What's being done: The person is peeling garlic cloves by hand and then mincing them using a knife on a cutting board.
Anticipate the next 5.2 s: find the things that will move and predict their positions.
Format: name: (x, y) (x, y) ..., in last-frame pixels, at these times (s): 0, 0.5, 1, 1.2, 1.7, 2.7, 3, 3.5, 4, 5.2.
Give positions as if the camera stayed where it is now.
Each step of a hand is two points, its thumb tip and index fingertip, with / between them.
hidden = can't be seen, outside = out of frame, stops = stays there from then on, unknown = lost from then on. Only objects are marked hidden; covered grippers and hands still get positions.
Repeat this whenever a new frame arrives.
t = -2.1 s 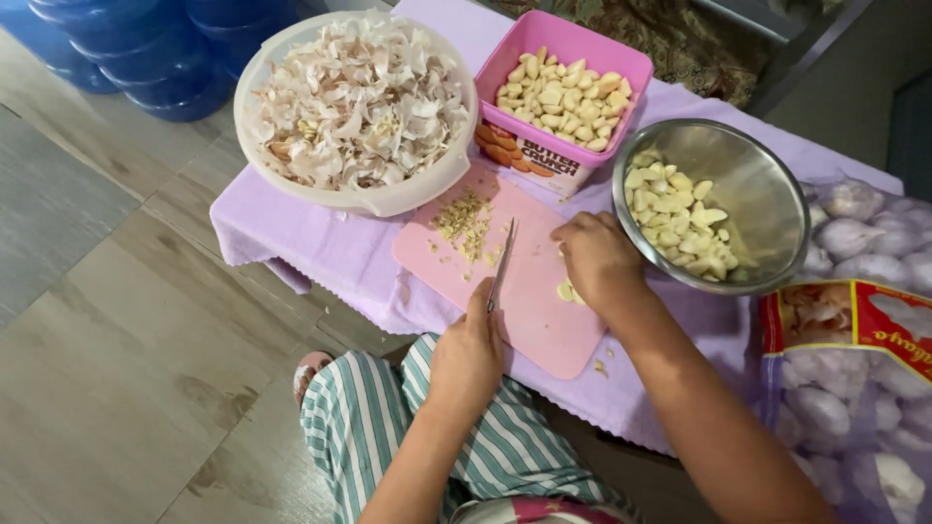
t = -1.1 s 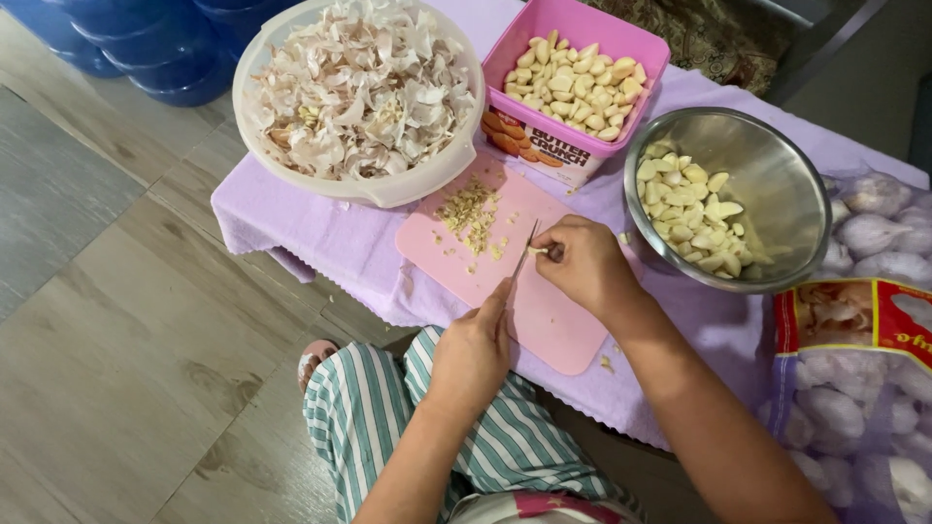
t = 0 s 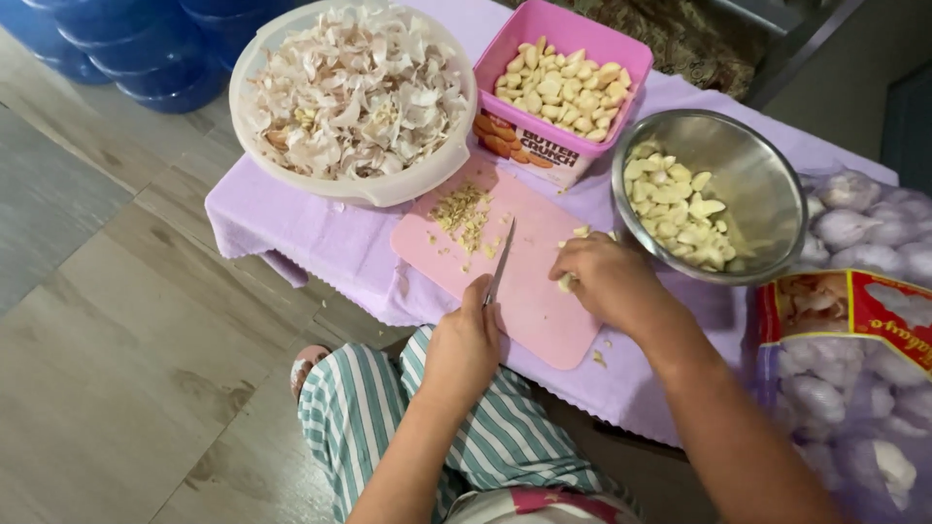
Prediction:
small paring knife: (499, 268) (512, 267) (518, 272) (519, 271) (510, 265) (508, 267) (509, 264) (515, 270) (515, 276) (504, 269)
handful of peeled garlic cloves: (538, 253) (542, 255) (538, 254) (539, 255) (607, 267) (559, 266) (547, 260) (547, 261) (547, 261) (600, 255)
left hand: (495, 310)/(490, 284) (496, 317)/(502, 282) (499, 323)/(507, 288) (499, 325)/(506, 289) (500, 308)/(491, 265) (501, 309)/(493, 270) (500, 309)/(493, 270) (500, 323)/(504, 289) (496, 334)/(501, 297) (497, 312)/(487, 269)
right hand: (564, 283)/(557, 280) (532, 255)/(535, 249) (534, 255)/(537, 249) (536, 259)/(536, 247) (620, 258)/(598, 250) (542, 267)/(544, 255) (529, 265)/(525, 247) (533, 264)/(529, 252) (534, 263)/(531, 251) (580, 242)/(573, 243)

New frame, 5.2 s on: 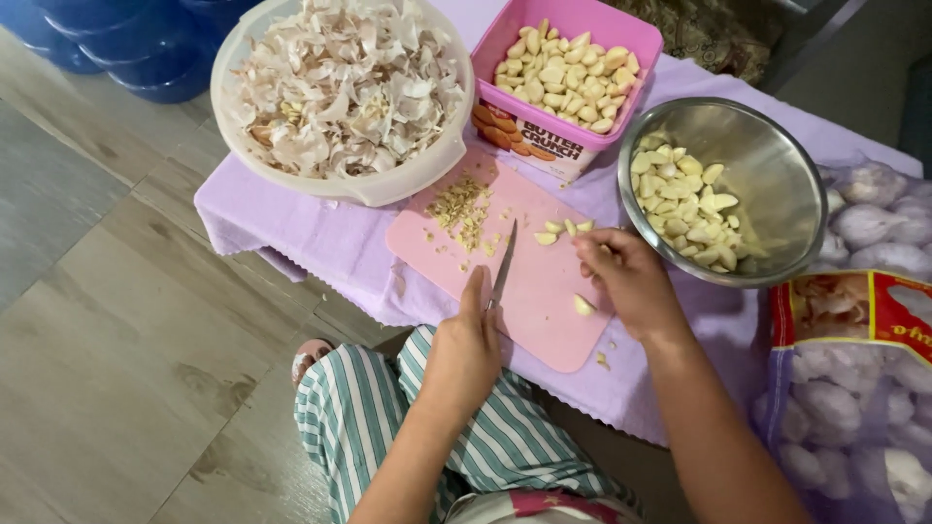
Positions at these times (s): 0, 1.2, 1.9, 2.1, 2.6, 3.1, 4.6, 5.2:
handful of peeled garlic cloves: (603, 255) (543, 264) (537, 255) (536, 255) (555, 135) hidden hidden hidden
handful of peeled garlic cloves: hidden hidden hidden hidden hidden (554, 228) (537, 259) (592, 304)
left hand: (495, 316)/(484, 271) (493, 317)/(486, 280) (496, 330)/(502, 293) (496, 332)/(502, 292) (502, 323)/(494, 279) (495, 323)/(488, 286) (502, 321)/(507, 289) (499, 321)/(491, 282)
right hand: (582, 241)/(575, 241) (523, 273)/(515, 265) (534, 259)/(529, 249) (533, 258)/(529, 250) (551, 153)/(550, 143) (554, 235)/(550, 228) (534, 263)/(533, 254) (571, 308)/(571, 293)

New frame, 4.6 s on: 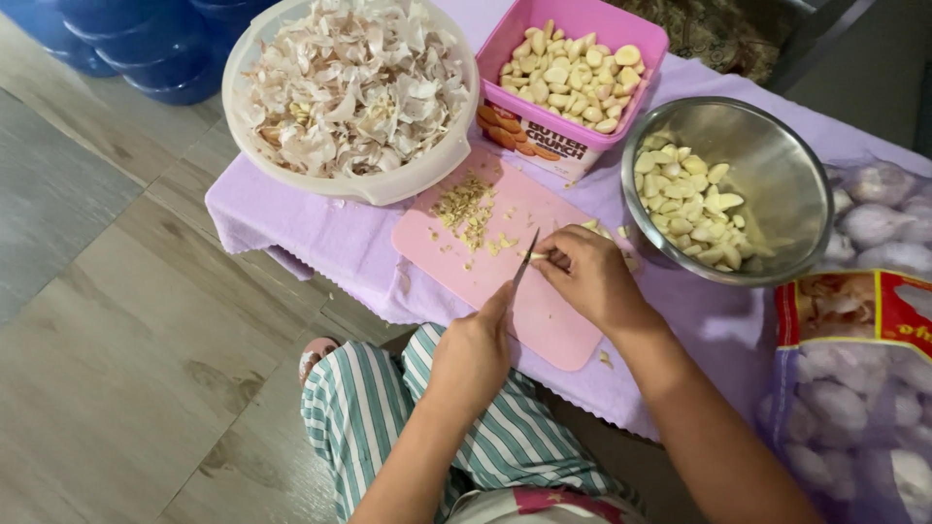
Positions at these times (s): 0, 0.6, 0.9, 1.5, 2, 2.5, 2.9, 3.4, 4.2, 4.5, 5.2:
handful of peeled garlic cloves: (542, 258) (596, 303) (559, 269) (559, 264) (558, 265) (553, 267) hidden hidden hidden hidden hidden
handful of peeled garlic cloves: hidden hidden hidden hidden hidden hidden hidden hidden (587, 276) (577, 285) (546, 278)
left hand: (507, 319)/(512, 288) (504, 318)/(495, 280) (502, 318)/(495, 281) (501, 325)/(508, 291) (499, 329)/(508, 292) (505, 323)/(512, 289) (503, 318)/(497, 277) (500, 321)/(495, 283) (512, 323)/(503, 280) (503, 324)/(497, 281) (494, 322)/(488, 278)
right hand: (539, 262)/(537, 253) (575, 307)/(576, 292) (548, 267)/(538, 253) (540, 262)/(539, 249) (539, 258)/(542, 248) (539, 263)/(541, 251) (626, 28)/outside (591, 264)/(580, 223) (590, 287)/(591, 268) (572, 295)/(577, 278) (552, 275)/(534, 263)

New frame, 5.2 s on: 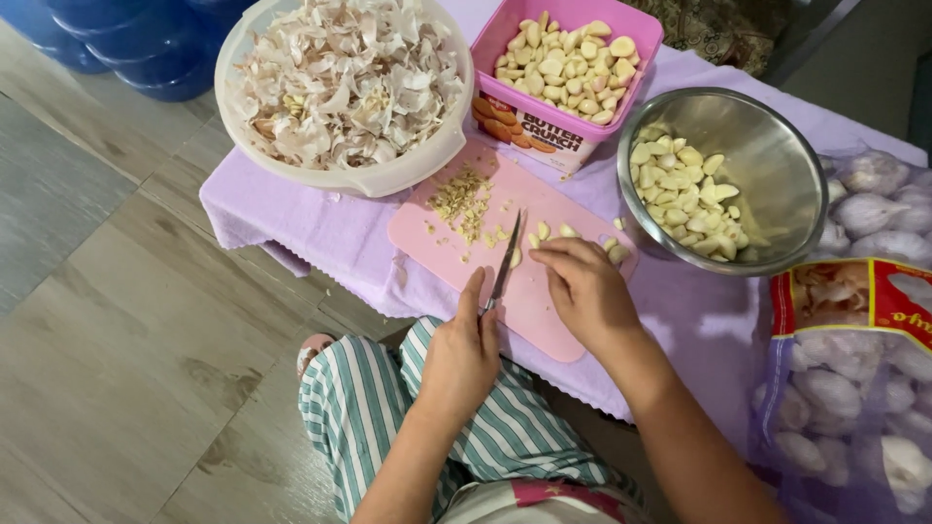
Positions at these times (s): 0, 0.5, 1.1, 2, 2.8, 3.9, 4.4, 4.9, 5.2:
small paring knife: (504, 266) (495, 274) (499, 279) (507, 260) (505, 260) (506, 262) (505, 246) (496, 252) (508, 267)
handful of peeled garlic cloves: (542, 271) (520, 266) (520, 266) (548, 248) (579, 222) (536, 237) (567, 161) hidden hidden
handful of peeled garlic cloves: hidden hidden hidden hidden hidden hidden (563, 249) (551, 250) (544, 250)
left hand: (490, 315)/(483, 271) (481, 334)/(480, 292) (468, 340)/(480, 297) (483, 320)/(490, 283) (488, 321)/(494, 280) (486, 326)/(492, 288) (499, 307)/(495, 260) (486, 301)/(482, 257) (495, 320)/(488, 278)
right hand: (548, 268)/(529, 255) (522, 271)/(513, 258) (516, 268)/(516, 259) (534, 252)/(533, 244) (576, 223)/(564, 208) (523, 240)/(522, 233) (574, 124)/(567, 133) (545, 245)/(542, 238) (535, 259)/(531, 253)

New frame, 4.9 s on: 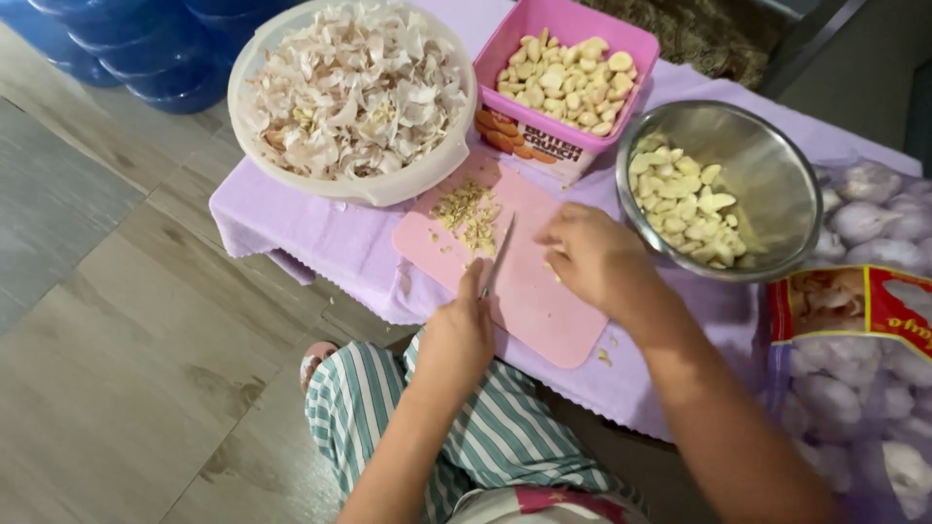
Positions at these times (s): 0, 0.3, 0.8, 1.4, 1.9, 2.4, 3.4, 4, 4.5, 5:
small paring knife: (497, 261) (509, 275) (516, 282) (508, 268) (508, 268) (511, 272) (516, 262) (502, 263) (516, 273) (507, 267)
handful of peeled garlic cloves: (550, 258) (544, 259) (534, 260) (568, 242) (545, 252) (534, 259) (566, 246) (557, 240) (547, 258) (551, 246)
left hand: (488, 308)/(483, 265) (496, 327)/(490, 286) (499, 344)/(500, 305) (504, 313)/(495, 278) (500, 317)/(491, 283) (499, 320)/(502, 290) (509, 318)/(512, 285) (500, 313)/(486, 276) (501, 329)/(504, 295) (496, 324)/(497, 289)
right hand: (545, 254)/(541, 247) (535, 268)/(531, 262) (531, 264)/(530, 258) (572, 244)/(567, 232) (544, 253)/(537, 244) (533, 264)/(531, 256) (560, 249)/(555, 237) (551, 249)/(547, 234) (542, 261)/(537, 255) (556, 237)/(540, 221)

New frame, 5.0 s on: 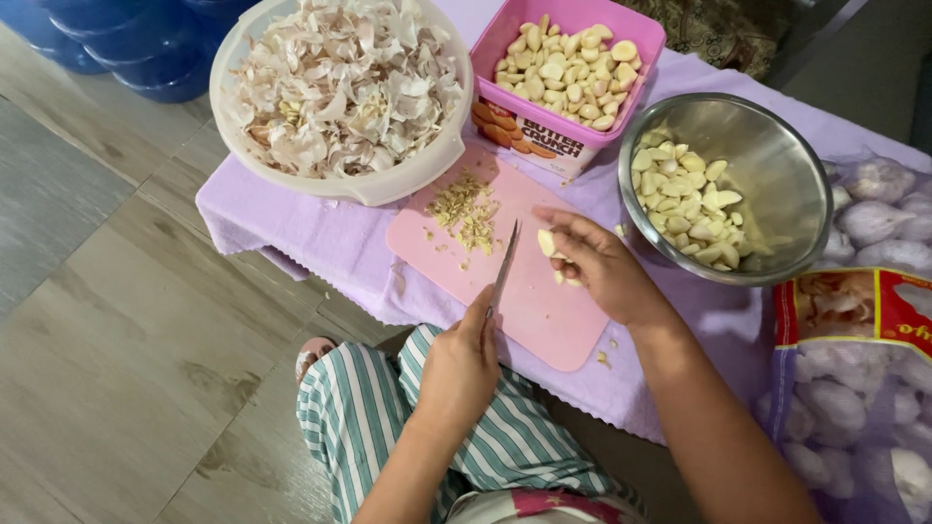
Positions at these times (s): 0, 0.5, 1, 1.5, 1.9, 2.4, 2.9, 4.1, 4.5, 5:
peeled garlic clove: hidden hidden hidden hidden hidden (563, 289) hidden (576, 258) (612, 274) (554, 259)
left hand: (491, 327)/(493, 290) (491, 323)/(491, 290) (497, 329)/(494, 293) (494, 329)/(494, 294) (499, 309)/(503, 278) (489, 313)/(477, 277) (498, 313)/(488, 283) (500, 316)/(496, 278) stops
right hand: (555, 236)/(538, 219) (525, 252)/(529, 233) (532, 255)/(531, 247) (533, 250)/(533, 246) (523, 264)/(532, 250) (594, 31)/outside (534, 285)/(530, 272) (585, 255)/(571, 244) (591, 277)/(582, 270) (531, 265)/(533, 249)

